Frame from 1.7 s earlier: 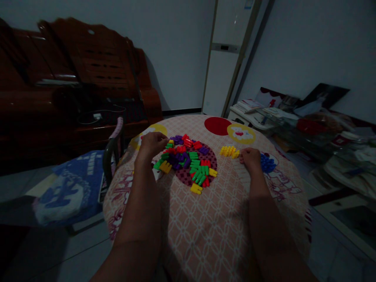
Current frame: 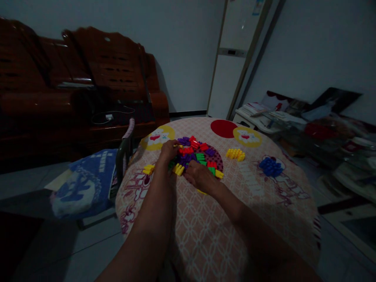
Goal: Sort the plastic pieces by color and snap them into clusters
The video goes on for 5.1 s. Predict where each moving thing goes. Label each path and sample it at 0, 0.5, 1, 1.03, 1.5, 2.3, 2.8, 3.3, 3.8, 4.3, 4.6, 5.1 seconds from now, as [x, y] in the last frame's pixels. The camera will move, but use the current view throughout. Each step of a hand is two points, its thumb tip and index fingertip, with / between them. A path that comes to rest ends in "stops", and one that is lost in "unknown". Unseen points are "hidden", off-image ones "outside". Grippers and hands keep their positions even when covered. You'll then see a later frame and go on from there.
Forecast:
yellow plastic piece: [177, 146] [200, 148] [207, 152] [209, 153] [220, 160] [242, 158] hidden hidden hidden hidden hidden hidden
yellow plastic piece: [149, 169] [149, 169] [149, 169] [149, 169] [149, 169] [149, 169] [149, 169] [148, 166] [218, 155] [233, 161] [249, 153] hidden
left hand: [179, 147]/[181, 145] [198, 153]/[201, 147] [205, 155]/[209, 151] [206, 156]/[211, 151] [218, 159]/[222, 153] [205, 146]/[207, 143] [178, 135]/[178, 132] [152, 171]/[150, 165] [213, 162]/[217, 147] [226, 164]/[236, 152] [217, 155]/[224, 144] [199, 144]/[201, 138]
right hand: [187, 174]/[187, 176] [222, 154]/[219, 157] [218, 154]/[215, 155] [218, 154]/[214, 155] [221, 162]/[220, 161] [244, 161]/[244, 160] [242, 156]/[244, 157] [243, 155]/[243, 156] [236, 152]/[238, 157] [232, 160]/[235, 163] [248, 154]/[249, 154] [241, 161]/[239, 160]

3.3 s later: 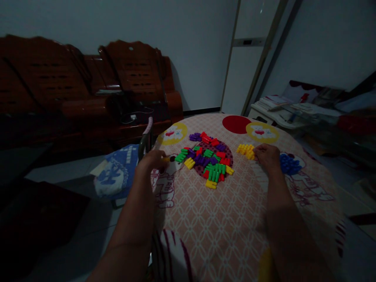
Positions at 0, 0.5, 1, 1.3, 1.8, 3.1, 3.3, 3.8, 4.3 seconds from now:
yellow plastic piece: [163, 158] [225, 149] [242, 155] [259, 147] hidden hidden hidden hidden hidden
yellow plastic piece: [229, 170] [229, 170] [229, 170] [229, 170] [229, 170] [250, 148] [253, 145] hidden hidden
left hand: [166, 163]/[165, 157] [222, 156]/[226, 142] [235, 159]/[245, 147] [226, 149]/[233, 138] [208, 139]/[210, 133] [218, 161]/[220, 160] [219, 164]/[219, 161] stops
right hand: [254, 150]/[254, 151] [245, 146]/[247, 152] [240, 154]/[244, 157] [259, 148]/[261, 149] [251, 156]/[250, 155] [245, 152]/[244, 151] [256, 147]/[254, 146] [241, 151]/[239, 152] [245, 147]/[242, 147]

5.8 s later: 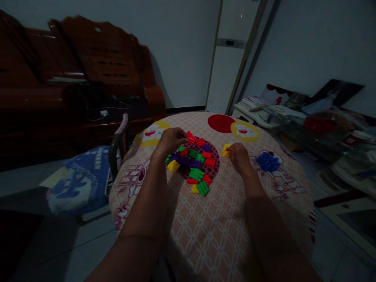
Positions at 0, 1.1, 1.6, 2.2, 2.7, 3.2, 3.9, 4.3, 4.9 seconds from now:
yellow plastic piece: [173, 166] [173, 166] [173, 166] [175, 164] [209, 157] [223, 151] [242, 154] hidden hidden
left hand: [187, 141]/[186, 139] [177, 166]/[179, 163] [174, 161]/[176, 158] [179, 161]/[186, 150] [212, 149]/[214, 141] [213, 152]/[216, 147] [211, 152]/[214, 149] [196, 142]/[197, 139] [180, 132]/[181, 128]
right hand: [230, 153]/[225, 151] [203, 160]/[202, 161] [205, 159]/[202, 159] [208, 155]/[206, 158] [210, 155]/[207, 155] [224, 152]/[224, 151] [247, 155]/[241, 150] [242, 158]/[238, 152] [209, 171]/[210, 176]

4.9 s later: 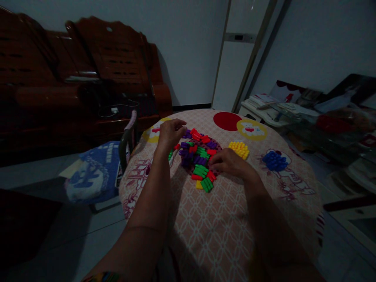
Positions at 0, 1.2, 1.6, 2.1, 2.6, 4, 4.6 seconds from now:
yellow plastic piece: [199, 185] [237, 149] [243, 148] hidden hidden hidden hidden
green plastic piece: hidden hidden hidden hidden hidden [200, 152] [209, 147]
left hand: [185, 128]/[186, 125] [196, 131]/[198, 129] [222, 155]/[225, 155] [221, 153]/[223, 153] [206, 145]/[208, 143] [197, 156]/[202, 150] [208, 151]/[211, 147]
right hand: [213, 168]/[214, 172] [236, 153]/[236, 153] [245, 152]/[244, 150] [238, 154]/[238, 153] unknown

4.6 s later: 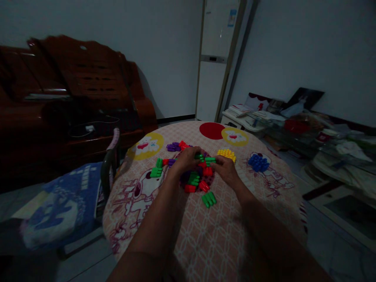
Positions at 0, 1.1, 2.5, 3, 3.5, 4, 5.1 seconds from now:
green block cluster: [210, 161] [228, 174] [235, 177] [235, 176] stops
green plastic piece: [200, 157] [223, 172] hidden hidden hidden hidden hidden
green plastic piece: hidden hidden [194, 177] [197, 176] [213, 163] [232, 173] hidden
left hand: [199, 161]/[201, 157] [223, 176]/[228, 174] [204, 172]/[207, 164] [193, 182]/[201, 166] [215, 170]/[215, 160] [234, 179]/[232, 170] [195, 172]/[196, 167]
right hand: [211, 164]/[211, 164] [231, 178]/[231, 180] [235, 184]/[237, 180] [236, 181]/[237, 181] [236, 176]/[239, 178] [241, 181]/[238, 179] [244, 181]/[238, 173]

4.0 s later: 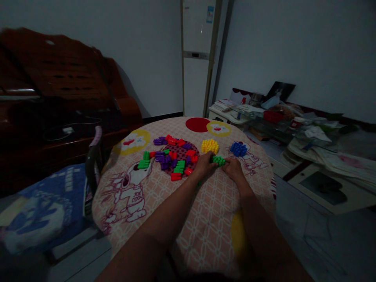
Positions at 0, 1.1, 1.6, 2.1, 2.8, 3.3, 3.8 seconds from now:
green plastic piece: [180, 165] [180, 165] [186, 159] [211, 164] [212, 163] hidden hidden
green plastic piece: [166, 152] [166, 152] [166, 152] [166, 152] [166, 152] [177, 149] [189, 147]
left hand: [216, 165]/[215, 158] [181, 162]/[182, 158] [183, 159]/[185, 155] [209, 159]/[209, 159] [206, 158]/[208, 156] [167, 153]/[168, 149] [187, 148]/[189, 144]

